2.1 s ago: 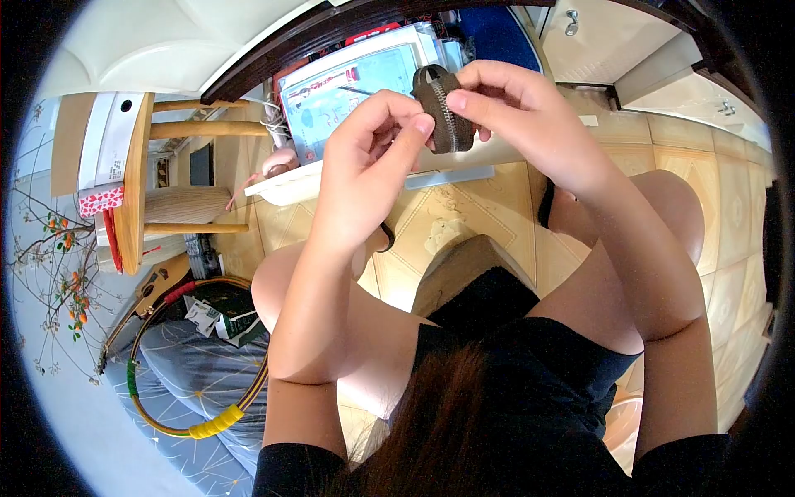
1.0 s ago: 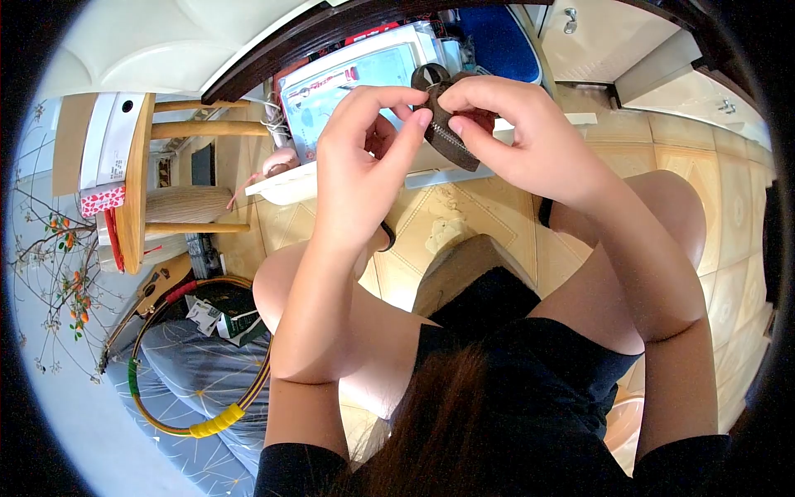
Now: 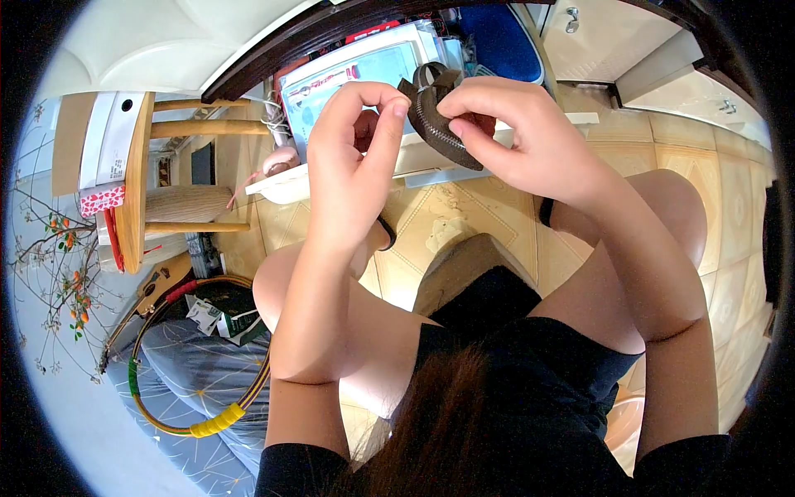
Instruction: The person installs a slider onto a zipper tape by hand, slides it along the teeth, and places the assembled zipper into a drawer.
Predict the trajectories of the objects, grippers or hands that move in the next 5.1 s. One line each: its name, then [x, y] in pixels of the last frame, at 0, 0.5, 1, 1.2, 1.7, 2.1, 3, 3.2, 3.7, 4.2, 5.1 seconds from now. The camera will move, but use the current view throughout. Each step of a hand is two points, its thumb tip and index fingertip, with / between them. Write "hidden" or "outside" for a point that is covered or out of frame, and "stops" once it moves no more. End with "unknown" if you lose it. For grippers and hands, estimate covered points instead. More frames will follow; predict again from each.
brown zipper with metal teeth: [432, 121] [434, 127] [440, 108] [447, 89] [429, 109] [433, 115] [432, 114] [429, 113] [438, 111] [410, 102] [429, 108]
left hand: [403, 107]/[399, 106] [419, 125]/[416, 118] [387, 103]/[390, 106] [398, 107]/[398, 110] [412, 107]/[408, 129] [408, 100]/[417, 112] [418, 111]/[420, 119] [416, 110]/[416, 118] [429, 117]/[417, 126] [388, 93]/[387, 102] [414, 104]/[418, 94]

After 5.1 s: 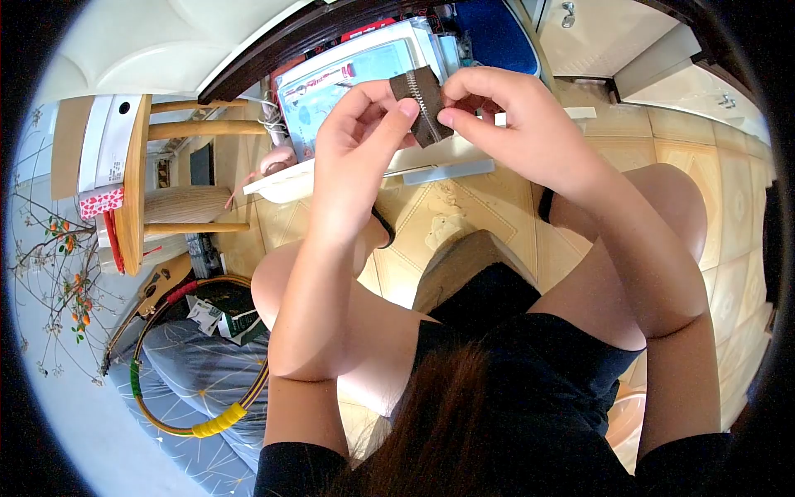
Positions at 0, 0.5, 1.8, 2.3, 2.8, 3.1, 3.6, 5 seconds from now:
brown zipper with metal teeth: [422, 104] [423, 108] [413, 106] [415, 108] [411, 107] [404, 100] [380, 101] [389, 95]
left hand: [407, 101]/[411, 91] [409, 101]/[403, 108] [389, 92]/[387, 103] [394, 95]/[393, 104] [388, 92]/[388, 104] [380, 88]/[383, 98] [350, 88]/[361, 94] [377, 100]/[375, 78]
right hand: [449, 122]/[454, 113] [452, 110]/[447, 96] [450, 119]/[443, 103] [449, 118]/[446, 109] [452, 104]/[447, 104] [454, 95]/[447, 98] [444, 127]/[439, 97] [420, 82]/[416, 87]

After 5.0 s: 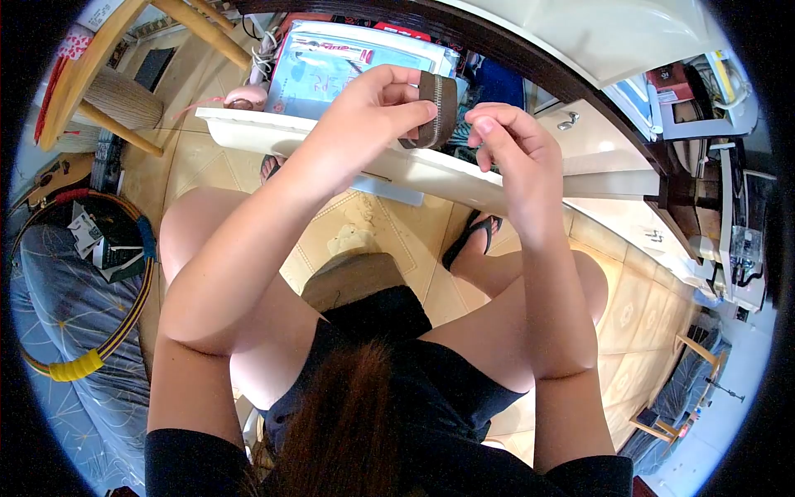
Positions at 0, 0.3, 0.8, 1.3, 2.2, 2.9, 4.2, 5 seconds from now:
brown zipper with metal teeth: [439, 109] [434, 106] [432, 113] [444, 134] [443, 126] [435, 117] [447, 121] [438, 110]
left hand: [431, 107]/[431, 87] [426, 99]/[424, 79] [426, 100]/[424, 83] [445, 125]/[449, 115] [453, 139]/[452, 126] [440, 122]/[442, 112] [449, 127]/[450, 117] [427, 94]/[420, 103]
right hand: [480, 120]/[468, 119] [473, 136]/[458, 140] [457, 154]/[470, 139] [458, 158]/[468, 138] [465, 142]/[466, 138] [482, 129]/[472, 128] [467, 141]/[466, 132] [455, 163]/[467, 147]

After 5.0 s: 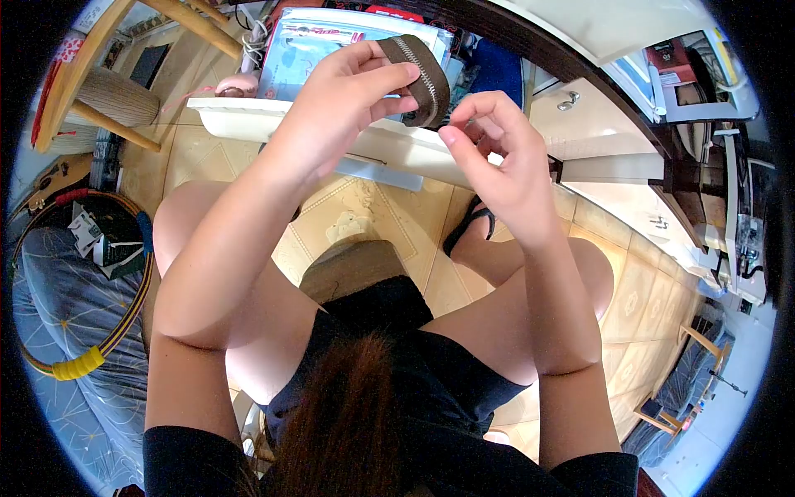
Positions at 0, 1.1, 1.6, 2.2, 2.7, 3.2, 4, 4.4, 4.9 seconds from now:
brown zipper with metal teeth: [425, 82] [426, 86] [452, 101] [464, 106] [456, 103] [455, 104] [475, 107] [475, 110] [453, 103]
left hand: [412, 66]/[405, 76] [409, 74]/[416, 69] [444, 127]/[451, 76] [442, 119]/[431, 109] [440, 108]/[431, 101] [428, 92]/[422, 98] [377, 216]/[356, 216] [416, 155]/[415, 124] [438, 134]/[420, 137]
right hand: [445, 136]/[458, 120] [415, 236]/[430, 226] [476, 90]/[458, 91] [479, 96]/[466, 81] [463, 109]/[470, 84] [462, 110]/[469, 85] [496, 96]/[484, 70] [503, 92]/[485, 72] [488, 92]/[467, 80]

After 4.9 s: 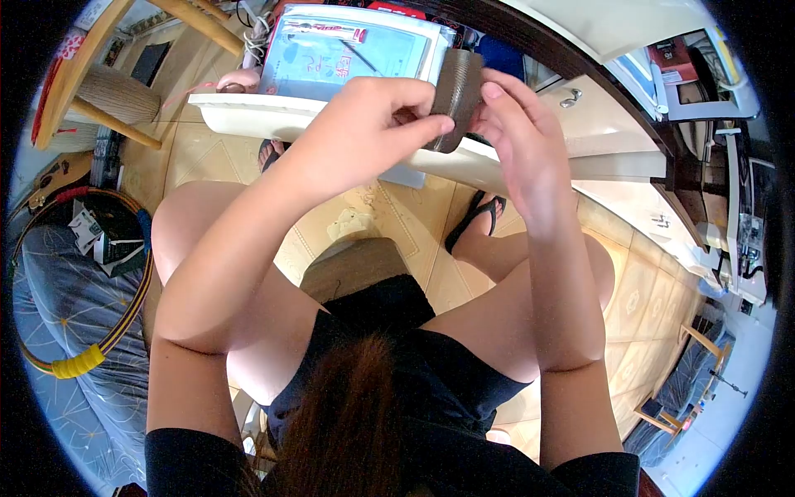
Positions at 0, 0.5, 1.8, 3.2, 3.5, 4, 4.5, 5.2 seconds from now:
brown zipper with metal teeth: [457, 97] [436, 97] [451, 127] [462, 140] [461, 124] [454, 103] [449, 102] [484, 109]
left hand: [442, 128]/[424, 132] [424, 63]/[433, 78] [448, 107]/[438, 121] [436, 91]/[447, 115] [442, 86]/[448, 97] [444, 92]/[441, 93] [439, 87]/[444, 80] [453, 134]/[444, 147]
right hand: [493, 86]/[470, 75] [448, 112]/[440, 119] [474, 97]/[457, 106] [474, 118]/[466, 102] [468, 122]/[474, 139] [453, 131]/[464, 144] [448, 136]/[459, 149] [524, 87]/[496, 90]

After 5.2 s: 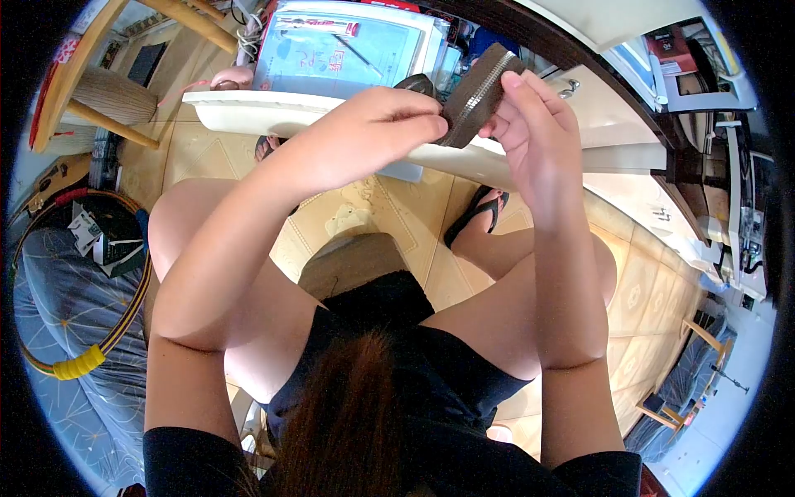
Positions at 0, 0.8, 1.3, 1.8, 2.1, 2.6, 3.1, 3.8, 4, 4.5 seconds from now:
brown zipper with metal teeth: [476, 97] [454, 99] [466, 102] [420, 101] [431, 90] [463, 106] [491, 107] [496, 116] [500, 118] [490, 107]
left hand: [444, 123]/[436, 137] [416, 57]/[424, 68] [460, 151]/[454, 105] [435, 63]/[456, 99] [419, 32]/[472, 58] [400, 47]/[433, 36] [438, 148]/[424, 150] [434, 153]/[434, 153] [436, 157]/[439, 154] [449, 137]/[461, 127]
right hand: [516, 73]/[488, 77] [463, 104]/[449, 102] [501, 84]/[472, 80] [438, 139]/[465, 55] [412, 149]/[413, 115] [488, 80]/[456, 73] [558, 61]/[528, 49] [587, 68]/[566, 51] [594, 71]/[574, 52] [565, 79]/[547, 58]

